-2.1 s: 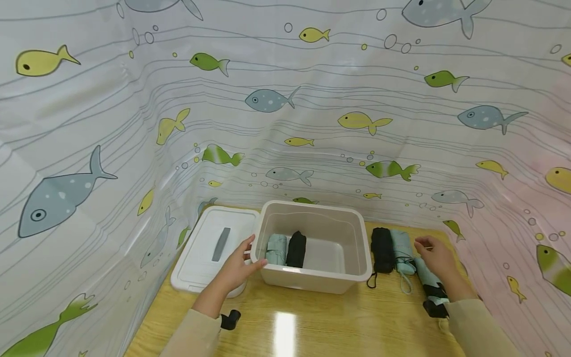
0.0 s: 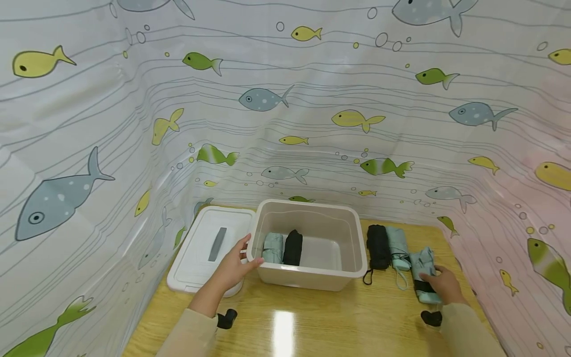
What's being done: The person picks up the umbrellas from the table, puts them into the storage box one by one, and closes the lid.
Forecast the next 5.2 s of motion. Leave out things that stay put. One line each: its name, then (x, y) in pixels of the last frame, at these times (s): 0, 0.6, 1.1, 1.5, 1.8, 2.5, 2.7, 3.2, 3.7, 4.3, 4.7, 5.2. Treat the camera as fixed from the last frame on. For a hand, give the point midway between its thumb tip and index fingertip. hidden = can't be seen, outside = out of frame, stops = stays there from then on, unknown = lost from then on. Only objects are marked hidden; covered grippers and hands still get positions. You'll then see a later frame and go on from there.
light blue folded umbrella with black band: (425, 277) (423, 275) (426, 269) (428, 250) (421, 239) (389, 220) (376, 217) (346, 223) (330, 233) (321, 242) (315, 248) (306, 248)
right hand: (424, 271) (425, 271) (430, 263) (431, 245) (424, 233) (393, 212) (379, 210) (343, 215) (323, 227) (316, 239) (311, 244) (303, 253)

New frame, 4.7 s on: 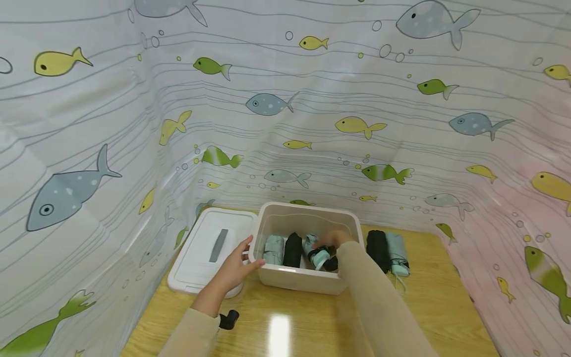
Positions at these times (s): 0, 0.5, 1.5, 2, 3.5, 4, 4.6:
right hand: (312, 247) (304, 256) (309, 258) (307, 258) (310, 254) (313, 243) (330, 235)

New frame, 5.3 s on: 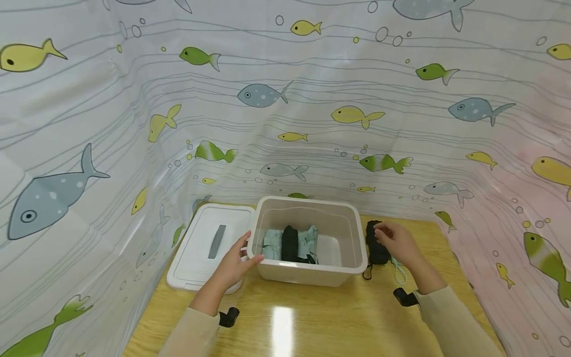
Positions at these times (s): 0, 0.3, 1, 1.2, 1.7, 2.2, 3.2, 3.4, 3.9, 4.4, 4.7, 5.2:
light blue folded umbrella with thin black cord: (397, 243) (397, 243) (397, 243) (397, 243) (398, 243) (399, 246) (402, 253) (401, 255) (402, 255) (400, 254) (398, 255) (401, 260)
right hand: (369, 231) (381, 231) (399, 239) (401, 242) (400, 248) (398, 253) (400, 266) (399, 270) (401, 257) (402, 254) (399, 253) (399, 261)

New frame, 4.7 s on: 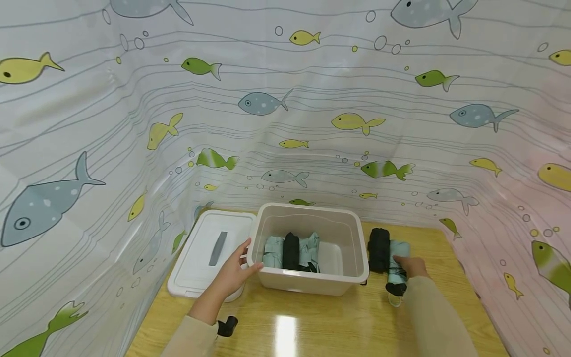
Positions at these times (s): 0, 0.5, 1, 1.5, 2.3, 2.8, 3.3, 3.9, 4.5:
light blue folded umbrella with thin black cord: (399, 263) (402, 269) (406, 273) (407, 258) (393, 235) (362, 230) (341, 236) (329, 250) (325, 253)
right hand: (403, 261) (402, 268) (405, 272) (406, 255) (391, 229) (357, 226) (335, 232) (323, 244) (325, 254)

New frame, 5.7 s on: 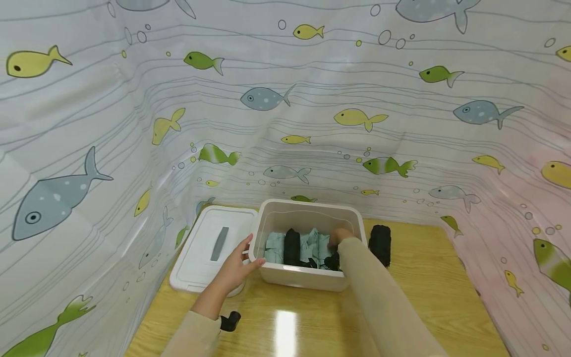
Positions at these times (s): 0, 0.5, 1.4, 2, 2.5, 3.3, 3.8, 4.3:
right hand: (328, 248) (327, 249) (327, 235) (349, 237) (367, 233) (388, 238) (386, 241) (381, 243)

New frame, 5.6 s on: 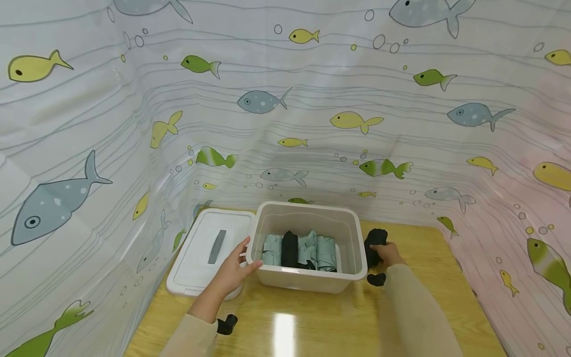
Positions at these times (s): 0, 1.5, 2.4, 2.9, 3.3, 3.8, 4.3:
black folded umbrella: (375, 249) (388, 238) (355, 227) (340, 240) (340, 248) (338, 260) (338, 264)
right hand: (374, 247) (388, 229) (349, 214) (330, 227) (332, 238) (332, 246) (329, 252)

